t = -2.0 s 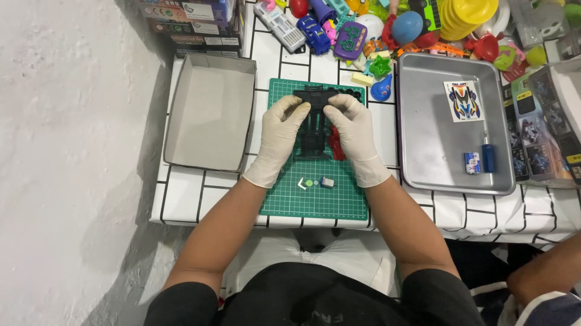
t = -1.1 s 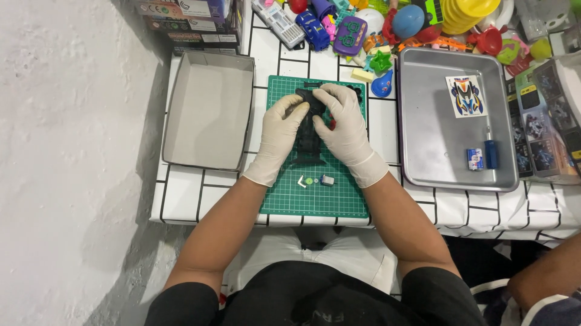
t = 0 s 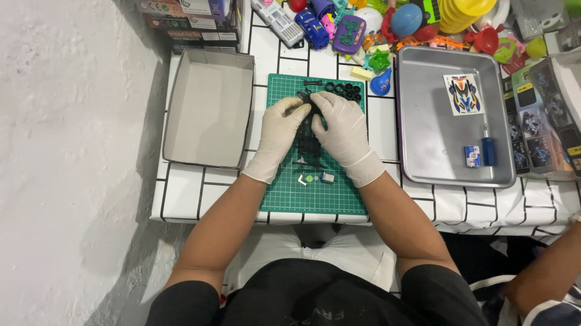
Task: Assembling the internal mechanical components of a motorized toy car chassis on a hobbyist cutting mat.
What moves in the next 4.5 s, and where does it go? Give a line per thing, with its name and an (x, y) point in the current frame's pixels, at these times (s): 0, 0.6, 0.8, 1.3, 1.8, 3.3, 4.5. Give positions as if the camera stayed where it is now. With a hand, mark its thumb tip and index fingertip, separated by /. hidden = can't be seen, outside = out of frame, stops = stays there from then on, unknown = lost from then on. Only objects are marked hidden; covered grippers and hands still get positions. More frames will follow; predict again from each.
left hand: (312, 105)/(306, 101) (276, 89)/(271, 74) (261, 97)/(261, 72) (289, 99)/(292, 88) (288, 103)/(285, 103) (316, 119)/(316, 105) (314, 123)/(313, 108)
right hand: (318, 115)/(312, 95) (315, 117)/(308, 100) (316, 119)/(308, 103) (322, 107)/(320, 98) (353, 99)/(353, 108) (334, 105)/(334, 97) (337, 110)/(334, 107)

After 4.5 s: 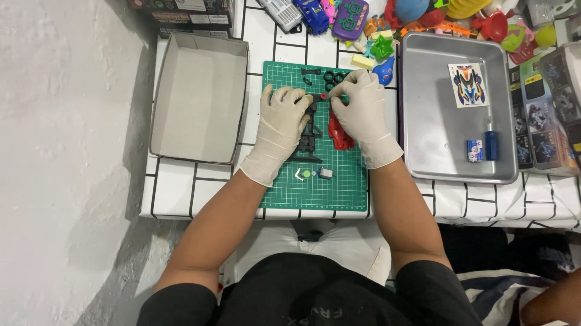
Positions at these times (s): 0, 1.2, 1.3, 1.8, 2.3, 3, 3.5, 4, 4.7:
small red guide roller: (324, 96) (292, 91) (299, 84) (296, 90) (293, 89) (287, 92) stops
left hand: (311, 113)/(311, 98) (272, 82)/(278, 73) (285, 84)/(287, 80) (290, 88)/(292, 91) (287, 89)/(288, 82) (303, 120)/(268, 72) stops
right hand: (336, 100)/(333, 97) (291, 91)/(292, 84) (296, 86)/(298, 79) (292, 95)/(294, 83) (295, 93)/(292, 85) (294, 96)/(290, 90) (292, 94)/(288, 90) (292, 95)/(284, 90) (290, 97)/(280, 93)

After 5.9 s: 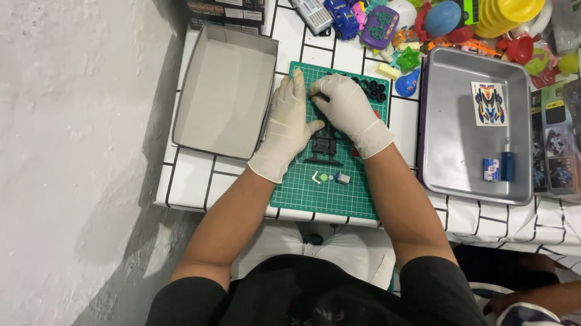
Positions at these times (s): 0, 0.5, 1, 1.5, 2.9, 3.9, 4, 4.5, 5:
black toy car chassis: (325, 132) (325, 132) (325, 132) (326, 131) (329, 132) (345, 144) stops
small red guide roller: hidden hidden hidden hidden hidden hidden hidden (303, 115) (323, 103)
left hand: (322, 125)/(298, 72) (322, 125)/(297, 73) (322, 123)/(298, 73) (323, 126)/(298, 72) (324, 124)/(302, 71) (291, 89)/(282, 63) (292, 89)/(282, 64) (293, 88)/(290, 64) (307, 87)/(312, 76)
right hand: (317, 99)/(311, 95) (311, 99)/(305, 93) (308, 98)/(302, 91) (319, 100)/(312, 92) (316, 95)/(313, 92) (310, 121)/(305, 120) (307, 121)/(304, 121) (304, 122)/(305, 121) (324, 108)/(323, 105)

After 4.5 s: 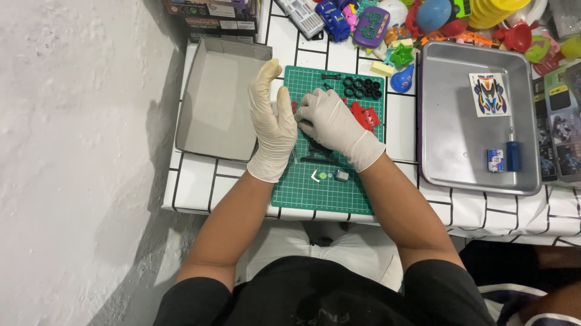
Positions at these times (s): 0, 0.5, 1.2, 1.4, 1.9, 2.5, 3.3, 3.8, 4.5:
black toy car chassis: (317, 145) (317, 145) (317, 145) (317, 145) (324, 126) (320, 123) (319, 125) (321, 128) (324, 128)
small red guide roller: (298, 116) (313, 101) (330, 108) (330, 109) (341, 97) stops
left hand: (280, 88)/(275, 65) (293, 87)/(297, 75) (332, 107)/(331, 106) (333, 109)/(331, 106) (335, 117)/(328, 89) (325, 122)/(325, 94) stops
right hand: (299, 122)/(300, 122) (314, 106)/(313, 103) (327, 114)/(331, 106) (327, 115)/(331, 109) (343, 96)/(344, 92) stops

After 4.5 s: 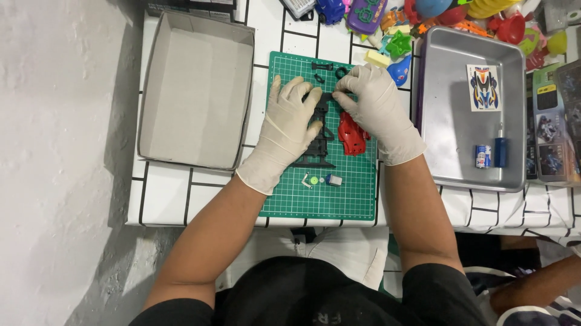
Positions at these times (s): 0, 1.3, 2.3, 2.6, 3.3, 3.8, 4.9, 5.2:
black toy car chassis: (320, 132) (320, 150) (320, 150) (320, 150) (315, 133) stops
left hand: (319, 123)/(320, 90) (281, 102)/(263, 63) (271, 102)/(255, 65) (287, 89)/(285, 58) (313, 118)/(281, 74) stops
right hand: (338, 93)/(338, 91) (320, 106)/(316, 101) (287, 130)/(288, 129) (301, 98)/(309, 101) (297, 85)/(299, 90) (298, 86)/(299, 88) (297, 81)/(311, 88) (297, 83)/(307, 86)

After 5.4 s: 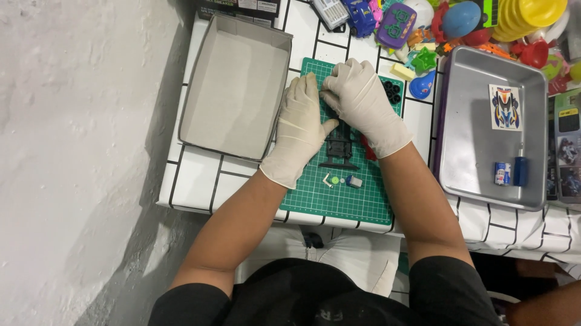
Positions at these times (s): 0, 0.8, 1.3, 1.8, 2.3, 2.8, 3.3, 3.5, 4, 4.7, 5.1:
black toy car chassis: (340, 134) (340, 134) (340, 133) (340, 132) (339, 133) (339, 132) (350, 142) (350, 142) (350, 142) (343, 132) (343, 131)
small red guide roller: hidden hidden hidden hidden hidden hidden hidden (307, 107) (366, 99) (359, 169) (356, 166)
left hand: (338, 123)/(312, 75) (336, 123)/(311, 75) (336, 123)/(311, 75) (337, 124)/(311, 74) (335, 124)/(311, 75) (336, 124)/(312, 73) (317, 96)/(307, 57) (310, 97)/(301, 60) (345, 107)/(355, 85) (346, 147)/(350, 114) (346, 147)/(350, 113)
right hand: (323, 87)/(332, 89) (327, 95)/(325, 92) (328, 96)/(327, 93) (333, 92)/(329, 88) (326, 93)/(329, 93) (351, 87)/(345, 80) (316, 99)/(312, 90) (309, 103)/(305, 96) (363, 101)/(362, 88) (360, 170)/(358, 158) (355, 167)/(353, 156)

